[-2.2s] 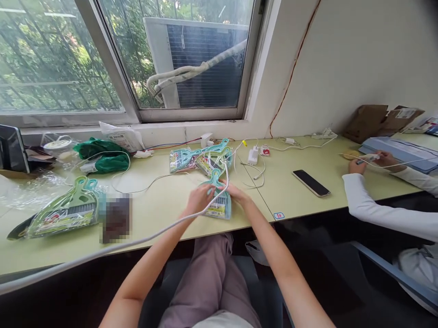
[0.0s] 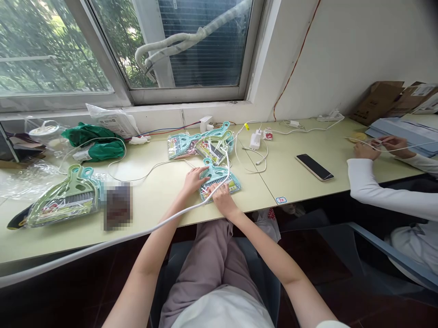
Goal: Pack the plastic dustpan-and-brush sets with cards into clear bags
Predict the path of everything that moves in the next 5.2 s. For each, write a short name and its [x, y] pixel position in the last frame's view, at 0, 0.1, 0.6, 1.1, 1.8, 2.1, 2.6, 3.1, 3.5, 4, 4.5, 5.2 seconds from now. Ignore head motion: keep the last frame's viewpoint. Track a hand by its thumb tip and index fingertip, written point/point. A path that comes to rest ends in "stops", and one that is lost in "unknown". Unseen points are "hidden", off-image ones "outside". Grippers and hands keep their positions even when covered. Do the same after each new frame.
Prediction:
left hand: [209, 177]/[210, 168] [210, 178]/[210, 168] [207, 176]/[208, 169] [206, 176]/[208, 170] [205, 175]/[207, 169] [205, 175]/[206, 169] [205, 174]/[206, 169] [206, 174]/[206, 168] [205, 174]/[206, 168] [203, 173]/[205, 167] [201, 172]/[203, 167] [221, 200]/[229, 192]
right hand: [212, 192]/[209, 192] [211, 192]/[209, 193] [205, 192]/[201, 191] [204, 191]/[201, 194] [211, 192]/[205, 185] [208, 189]/[205, 191] [216, 192]/[207, 186] [218, 192]/[211, 193] [220, 194]/[213, 186] [230, 198]/[221, 196] [227, 204]/[221, 202] [234, 195]/[232, 196]

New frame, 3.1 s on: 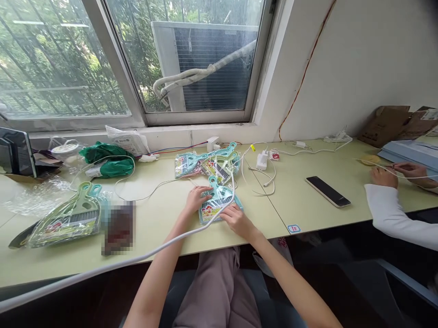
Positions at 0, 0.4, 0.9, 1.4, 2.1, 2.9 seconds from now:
teal plastic dustpan: [220, 203] [218, 203] [220, 201] [219, 202] [223, 203] [230, 209]
teal hand brush with blue bristles: [219, 200] [218, 201] [219, 198] [219, 199] [222, 200] [229, 207]
colorful printed label card: [218, 210] [218, 210] [221, 207] [222, 208] [228, 208] [238, 214]
clear plastic bag: [220, 207] [219, 207] [221, 207] [221, 208] [226, 208] [236, 213]
left hand: [212, 195]/[213, 188] [211, 195]/[213, 188] [210, 193]/[211, 188] [208, 193]/[210, 188] [228, 225]/[237, 216] [242, 246]/[236, 221]
right hand: [225, 216]/[218, 217] [227, 218]/[220, 209] [238, 223]/[228, 220] [235, 231]/[229, 228] [242, 220]/[240, 221] [251, 227]/[249, 217]

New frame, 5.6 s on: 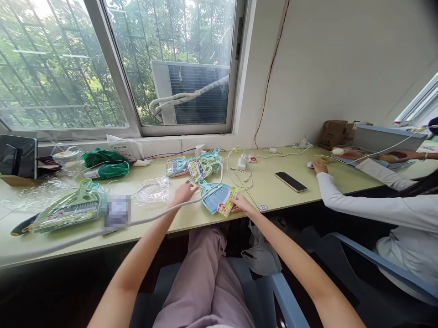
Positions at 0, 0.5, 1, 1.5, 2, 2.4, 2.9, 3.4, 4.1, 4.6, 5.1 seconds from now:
teal plastic dustpan: [215, 196] [209, 202] [208, 204] [204, 203] [206, 204] [206, 204] [205, 203] [206, 209] [203, 207] [205, 210] [205, 204]
teal hand brush with blue bristles: [214, 196] [209, 201] [205, 203] [205, 202] [206, 202] [206, 202] [205, 201] [203, 206] [203, 203] [205, 200] [210, 201]
colorful printed label card: [228, 201] [243, 193] stops
left hand: [200, 187]/[196, 188] [201, 191]/[201, 192] [199, 191]/[199, 192] [199, 189]/[199, 191] [200, 191]/[199, 193] [200, 189]/[200, 193] [199, 190]/[199, 193] [200, 194]/[201, 196] [200, 193]/[201, 194] [200, 193]/[201, 197] [199, 192]/[200, 192]
right hand: [224, 201]/[227, 200] [243, 187]/[248, 189] [201, 195]/[203, 195] [204, 191]/[208, 197] [208, 189]/[211, 196] [209, 191]/[211, 198] [210, 190]/[211, 199] [202, 192]/[208, 199] [211, 191]/[211, 199] [211, 190]/[212, 196] unknown

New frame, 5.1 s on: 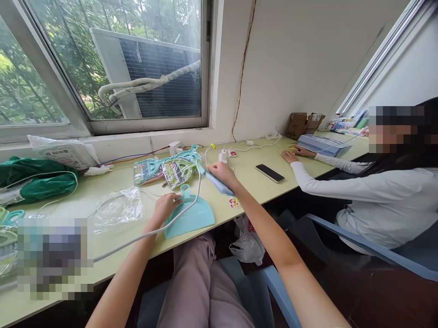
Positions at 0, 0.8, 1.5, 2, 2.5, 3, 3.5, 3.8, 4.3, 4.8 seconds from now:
teal plastic dustpan: [190, 214] [164, 220] [164, 220] [172, 217] [165, 217] [170, 221] [175, 210] [177, 201] [180, 202] [179, 205]
teal hand brush with blue bristles: [195, 208] [203, 207] [208, 206] [220, 193] [186, 231] [170, 218] [175, 208] [177, 199] [179, 200] [178, 203]
left hand: [180, 201]/[182, 200] [162, 201]/[161, 202] [156, 196]/[156, 197] [163, 201]/[163, 205] [162, 197]/[162, 202] [169, 203]/[167, 202] [172, 192]/[168, 193] [176, 182]/[171, 183] [180, 187]/[173, 194] [179, 191]/[174, 196]

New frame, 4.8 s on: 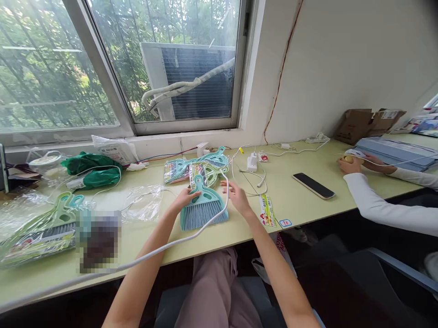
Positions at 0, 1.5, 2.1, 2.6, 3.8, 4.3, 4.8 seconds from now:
teal plastic dustpan: [203, 209] [202, 211] [205, 211] [214, 197] [195, 178] [190, 192] [189, 193]
teal hand brush with blue bristles: [203, 206] [202, 207] [205, 207] [213, 194] [194, 178] [189, 191] [188, 192]
colorful printed label card: [266, 210] [193, 222] [199, 221] [212, 204] [203, 179] [198, 189] [196, 190]
left hand: [205, 194]/[199, 198] [200, 206]/[197, 198] [198, 216]/[203, 196] [207, 203]/[210, 189] [149, 190]/[152, 183] [173, 208]/[180, 205] [163, 209]/[157, 201]
right hand: [226, 189]/[222, 184] [199, 223]/[195, 218] [205, 221]/[206, 214] [233, 206]/[257, 195] [202, 179]/[201, 177] [197, 188]/[197, 187] unknown

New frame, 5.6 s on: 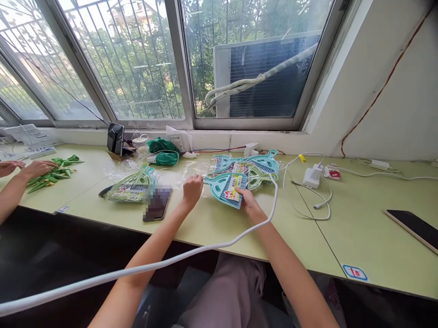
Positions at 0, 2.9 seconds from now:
teal plastic dustpan: [227, 189] [230, 176]
teal hand brush with blue bristles: [227, 188] [230, 175]
clear plastic bag: [192, 177] [220, 174]
left hand: [201, 179]/[202, 181] [210, 177]/[205, 176]
right hand: [234, 188]/[233, 186] [240, 178]/[239, 176]

